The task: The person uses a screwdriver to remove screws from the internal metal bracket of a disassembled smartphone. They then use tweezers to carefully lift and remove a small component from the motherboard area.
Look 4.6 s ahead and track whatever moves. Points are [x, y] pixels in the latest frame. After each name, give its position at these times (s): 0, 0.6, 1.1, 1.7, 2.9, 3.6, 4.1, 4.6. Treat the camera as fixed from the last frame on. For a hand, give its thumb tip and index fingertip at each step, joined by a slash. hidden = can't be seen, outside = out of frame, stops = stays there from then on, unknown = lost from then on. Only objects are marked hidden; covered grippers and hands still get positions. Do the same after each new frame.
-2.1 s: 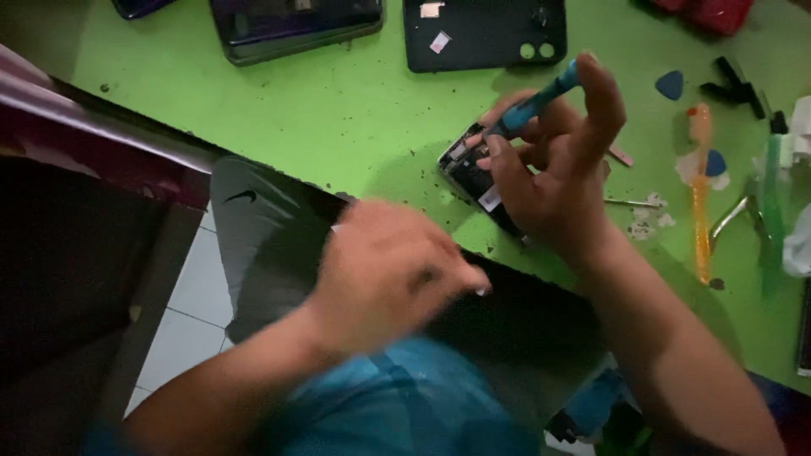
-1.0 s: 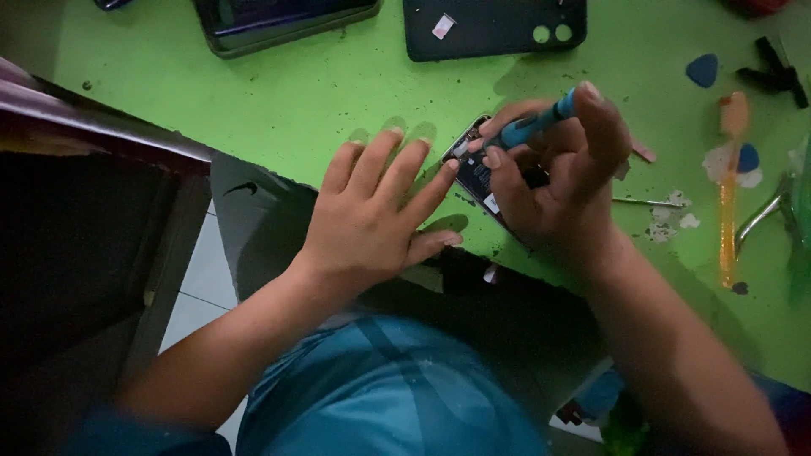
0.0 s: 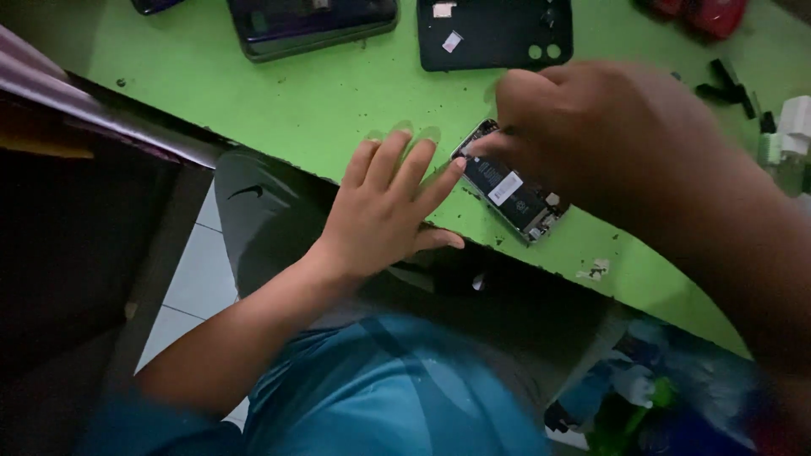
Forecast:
blue precision screwdriver: hidden hidden [496, 141] [563, 123] [714, 178] [740, 200] [723, 191] [707, 180]
left hand: [465, 247]/[456, 162] [457, 245]/[453, 164] [453, 243]/[453, 164] [462, 254]/[435, 159] [553, 57]/[555, 59] [559, 139]/[573, 177] [571, 140]/[576, 181] [562, 137]/[564, 169]
right hand: [491, 147]/[523, 133] [489, 161]/[534, 151] [485, 149]/[539, 148] [563, 152]/[567, 111] [695, 175]/outside [675, 185]/outside [660, 168]/outside [645, 162]/outside

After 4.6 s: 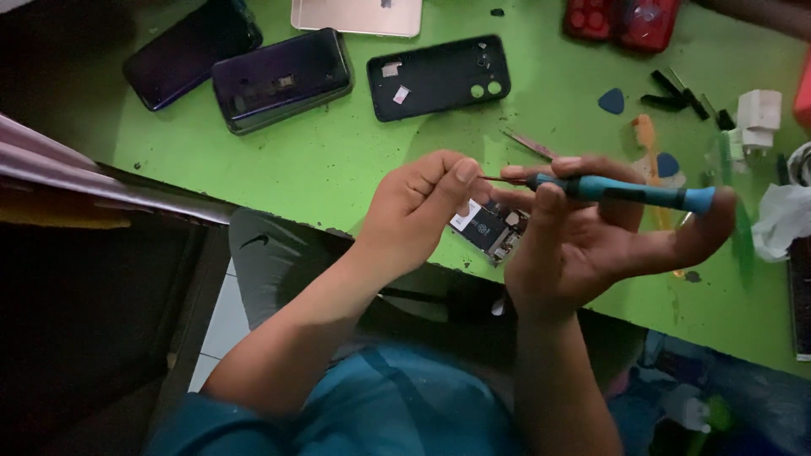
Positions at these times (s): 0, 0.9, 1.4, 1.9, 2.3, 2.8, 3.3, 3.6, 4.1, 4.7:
blue precision screwdriver: [596, 189] [480, 187] [451, 176] [459, 176] [453, 177] [447, 178] [433, 178] [433, 176] [431, 173] [468, 174]
left hand: [467, 166]/[486, 193] [398, 200]/[422, 174] [403, 202]/[414, 171] [405, 202]/[416, 192] [401, 200]/[416, 188] [404, 203]/[414, 175] [406, 201]/[413, 177] [405, 198]/[405, 184] stops
right hand: [553, 178]/[710, 209] [460, 195]/[512, 174] [441, 188]/[470, 164] [446, 184]/[481, 159] [442, 185]/[475, 167] [440, 187]/[469, 167] [434, 191]/[450, 169] [421, 186]/[442, 172] [423, 200]/[441, 158] [471, 192]/[481, 162]

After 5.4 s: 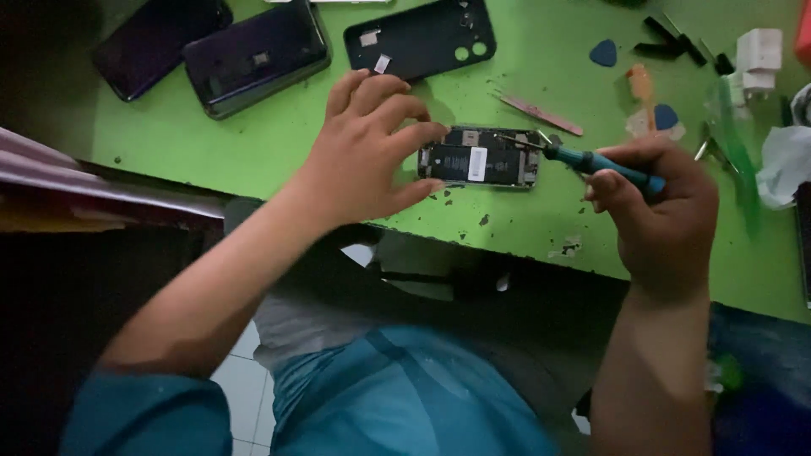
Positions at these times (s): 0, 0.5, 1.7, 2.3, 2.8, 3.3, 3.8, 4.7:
blue precision screwdriver: [583, 161] [562, 169] [618, 181] [598, 183] [582, 161] [499, 142] [484, 134] [462, 144]
left hand: [445, 185]/[442, 130] [475, 143]/[475, 137] [452, 166]/[479, 182] [451, 167]/[472, 178] [430, 152]/[466, 160] [409, 183]/[422, 152] [402, 180]/[423, 164] [401, 183]/[425, 164]
right hand: [597, 171]/[600, 165] [575, 178]/[579, 170] [573, 149]/[707, 99] [552, 156]/[724, 129] [533, 155]/[694, 179] [481, 149]/[559, 126] [468, 149]/[529, 112] [458, 155]/[506, 130]

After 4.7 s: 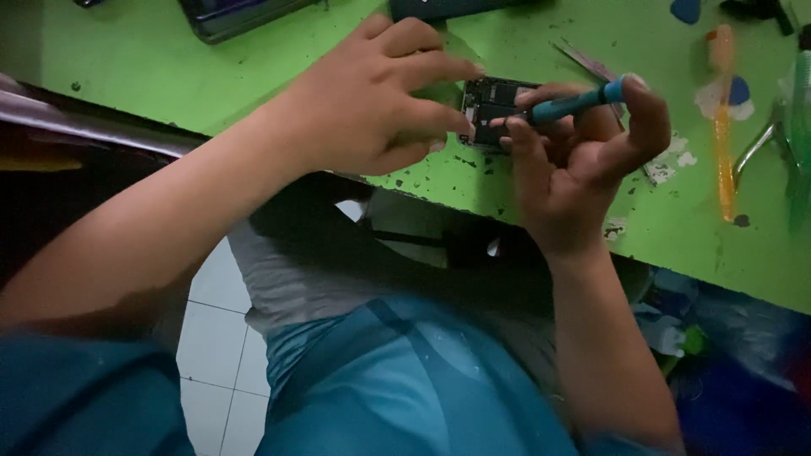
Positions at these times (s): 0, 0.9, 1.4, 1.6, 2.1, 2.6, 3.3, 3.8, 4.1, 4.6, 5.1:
blue precision screwdriver: [556, 109] [523, 110] [515, 107] [512, 106] [512, 107] [574, 63] [624, 29] [619, 25] stops
opened smartphone with exposed battery: [521, 117] [521, 117] [521, 117] [521, 117] [521, 117] [521, 117] [543, 122] [535, 95] [499, 134] [505, 127] [506, 127]
left hand: [437, 145]/[468, 125] [440, 147]/[470, 103] [440, 154]/[465, 98] [437, 155]/[464, 101] [439, 157]/[465, 101] [443, 154]/[469, 98] [490, 161]/[517, 83] [498, 18]/outside [470, 99]/[481, 13] [481, 89]/[498, 10] [488, 71]/outside
right hand: [520, 118]/[617, 95] [508, 131]/[544, 89] [499, 133]/[552, 118] [507, 139]/[545, 108] [500, 139]/[550, 117] [573, 83]/[577, 52] [624, 47]/[634, 11] [562, 59]/[559, 57] [520, 105]/[517, 99] [526, 112]/[510, 88] [531, 111]/[509, 90]

